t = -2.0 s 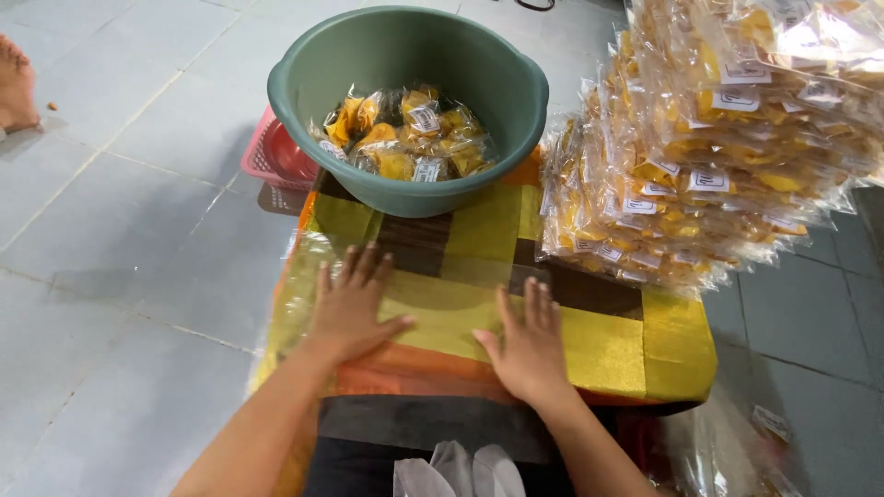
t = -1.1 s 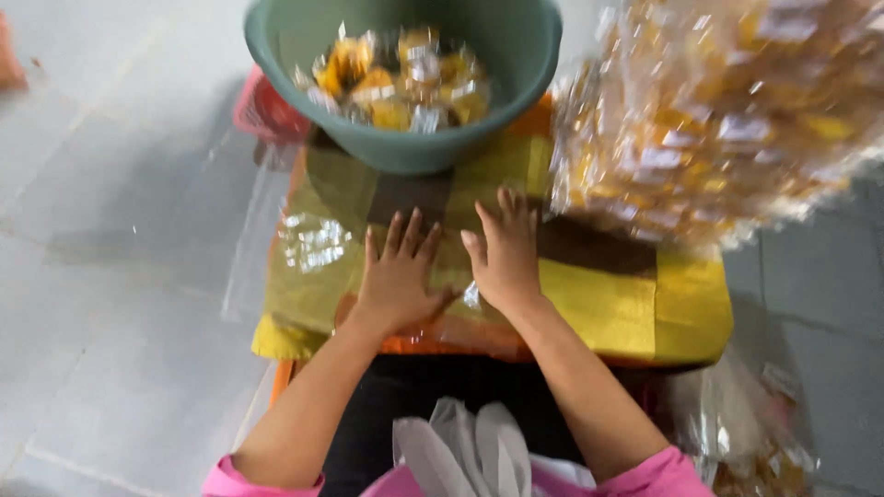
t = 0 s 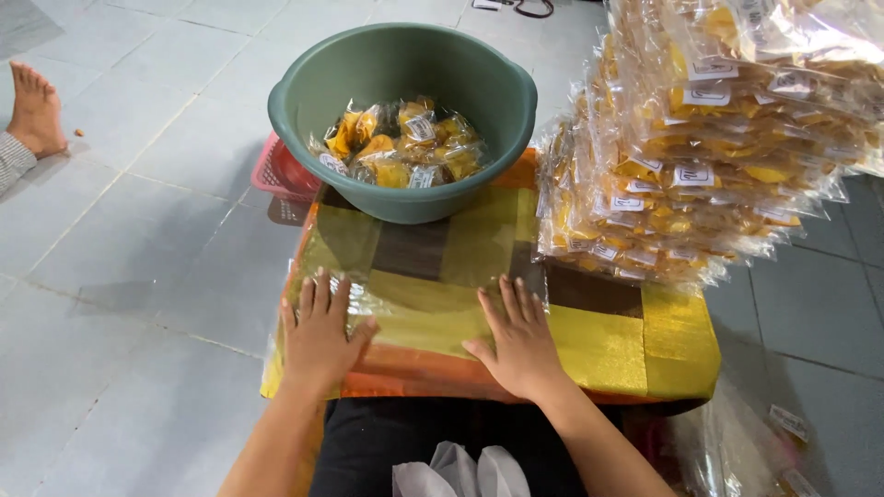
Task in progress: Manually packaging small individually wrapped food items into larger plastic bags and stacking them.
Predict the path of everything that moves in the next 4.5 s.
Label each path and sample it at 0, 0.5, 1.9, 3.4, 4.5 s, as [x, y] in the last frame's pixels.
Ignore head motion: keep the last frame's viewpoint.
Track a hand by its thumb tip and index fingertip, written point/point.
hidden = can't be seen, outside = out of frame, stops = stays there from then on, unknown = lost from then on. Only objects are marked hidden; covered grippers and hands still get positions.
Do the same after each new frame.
large clear plastic bag: [417, 297] [484, 358] [485, 363] [481, 352] [493, 359]
left hand: [375, 322]/[343, 283] [448, 340]/[412, 296] [438, 331]/[416, 273] [506, 375]/[491, 289] [449, 345]/[419, 287]
right hand: [463, 341]/[483, 292] [560, 383]/[565, 340] [575, 337]/[586, 308] [581, 331]/[592, 300] [584, 339]/[596, 307]

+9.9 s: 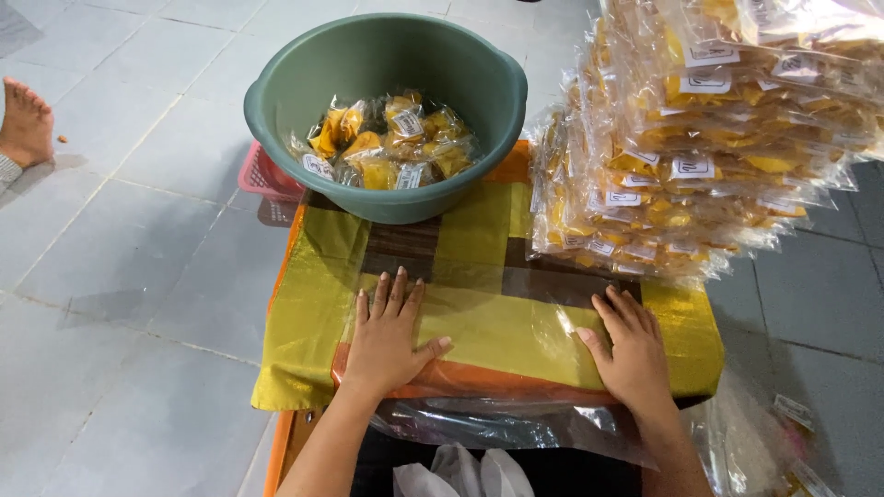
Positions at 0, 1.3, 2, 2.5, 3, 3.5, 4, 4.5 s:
left hand: [452, 340]/[420, 284] [449, 337]/[418, 281] [452, 343]/[420, 284] [382, 335]/[368, 289] [370, 408]/[366, 404] [446, 470]/[434, 401] [448, 374]/[459, 340] [442, 379]/[434, 335]

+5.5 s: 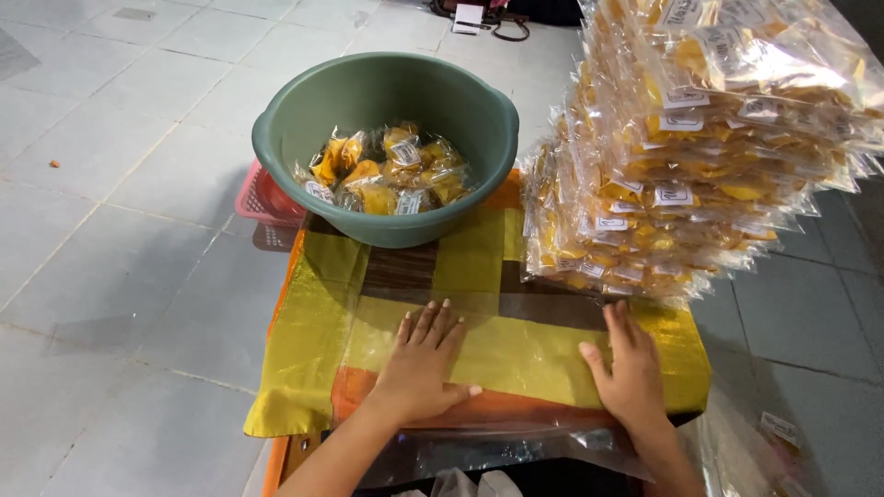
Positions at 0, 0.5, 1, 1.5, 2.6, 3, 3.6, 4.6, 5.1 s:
large clear plastic bag: [486, 380] [487, 395] [476, 381] [510, 259] [435, 338] [436, 338] [454, 393] [425, 358] [454, 361]
left hand: [474, 388]/[459, 320] [477, 415]/[459, 348] [464, 362]/[430, 278] [381, 233]/[377, 226] [479, 378]/[445, 311] [498, 399]/[468, 327] [478, 363]/[444, 317] [480, 436]/[508, 385] [461, 378]/[464, 320]
right hand: [585, 346]/[607, 303] [593, 369]/[624, 347] [638, 377]/[638, 367] [705, 274]/[713, 270] [565, 409]/[549, 406] [542, 352]/[535, 321] [517, 366]/[525, 319] [470, 364]/[466, 322] [521, 385]/[530, 339]

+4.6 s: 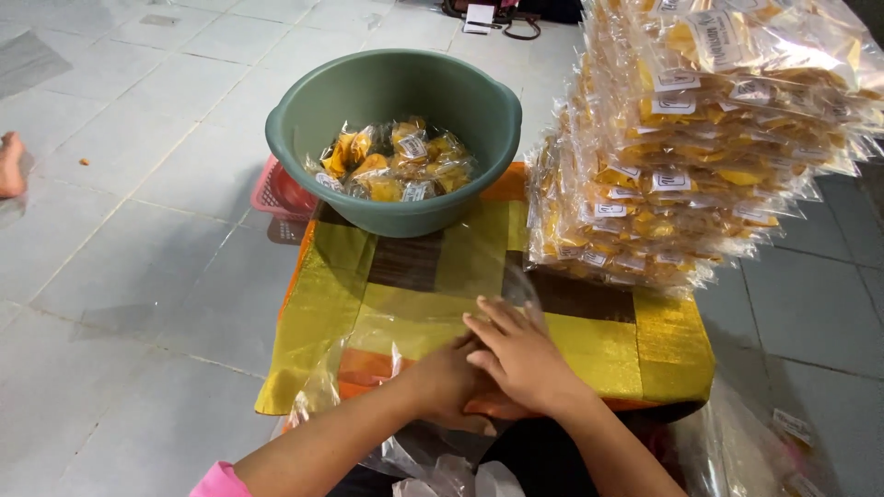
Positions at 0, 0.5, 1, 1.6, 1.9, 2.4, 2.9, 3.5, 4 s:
large clear plastic bag: [428, 352] [457, 356] [486, 347] [477, 334] [480, 338] [448, 352] [452, 345] [428, 342] [423, 343]
left hand: [482, 429]/[511, 379] [464, 372]/[467, 315] [431, 348]/[426, 293] [495, 366]/[469, 310] [489, 363]/[468, 307] [533, 355]/[512, 301] [531, 355]/[520, 300] [532, 339]/[539, 311] [523, 325]/[537, 308]
right hand: [472, 357]/[469, 317] [524, 380]/[533, 334] [585, 379]/[610, 346] [546, 367]/[569, 332] [553, 366]/[577, 332] [538, 358]/[554, 321] [561, 350]/[577, 320] [559, 347]/[563, 322] [558, 350]/[546, 333]

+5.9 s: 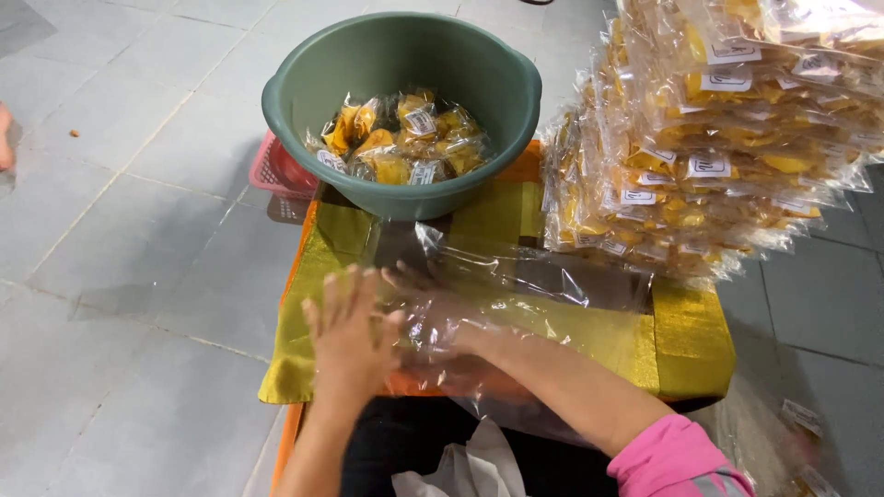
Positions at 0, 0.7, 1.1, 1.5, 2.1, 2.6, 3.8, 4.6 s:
large clear plastic bag: [490, 320] [488, 328] [484, 321] [466, 317] [470, 326] stops
left hand: [405, 318]/[379, 276] [422, 294]/[400, 258] [423, 278]/[403, 241] [424, 284]/[403, 248] [410, 313]/[383, 273] stops
right hand: [404, 354]/[382, 316] [408, 311]/[399, 271] [410, 317]/[401, 270] [509, 344]/[494, 290] [525, 349]/[523, 296] stops

